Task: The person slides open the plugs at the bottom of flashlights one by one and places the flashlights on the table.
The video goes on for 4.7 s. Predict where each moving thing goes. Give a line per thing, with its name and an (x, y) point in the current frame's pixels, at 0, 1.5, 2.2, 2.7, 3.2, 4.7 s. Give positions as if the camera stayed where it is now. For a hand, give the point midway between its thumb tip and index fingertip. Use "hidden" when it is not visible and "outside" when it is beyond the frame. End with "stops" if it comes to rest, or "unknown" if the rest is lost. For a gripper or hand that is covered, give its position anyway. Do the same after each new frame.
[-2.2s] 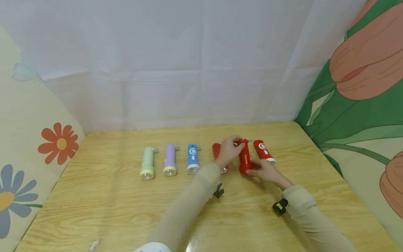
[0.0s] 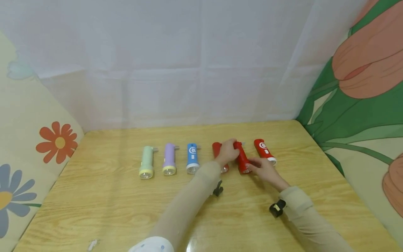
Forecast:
left hand: (240, 145) (250, 144) (257, 140) (260, 140) stops
right hand: (249, 163) (259, 162) (276, 161) (277, 158) (275, 160) (272, 162)

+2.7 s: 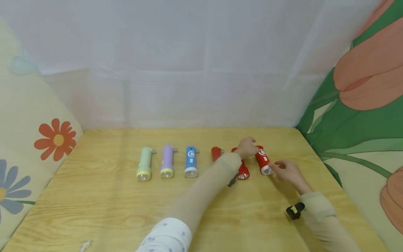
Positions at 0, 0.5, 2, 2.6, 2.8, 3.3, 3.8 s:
left hand: (259, 146) (263, 149) (261, 148) (263, 143) (263, 142) (265, 139) (267, 139)

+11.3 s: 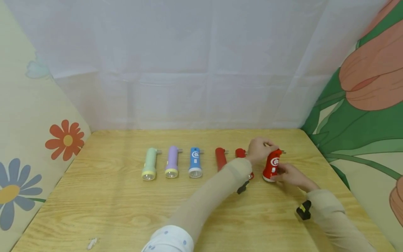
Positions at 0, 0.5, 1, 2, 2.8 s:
left hand: (281, 148) (278, 148) (275, 147) (268, 151) unknown

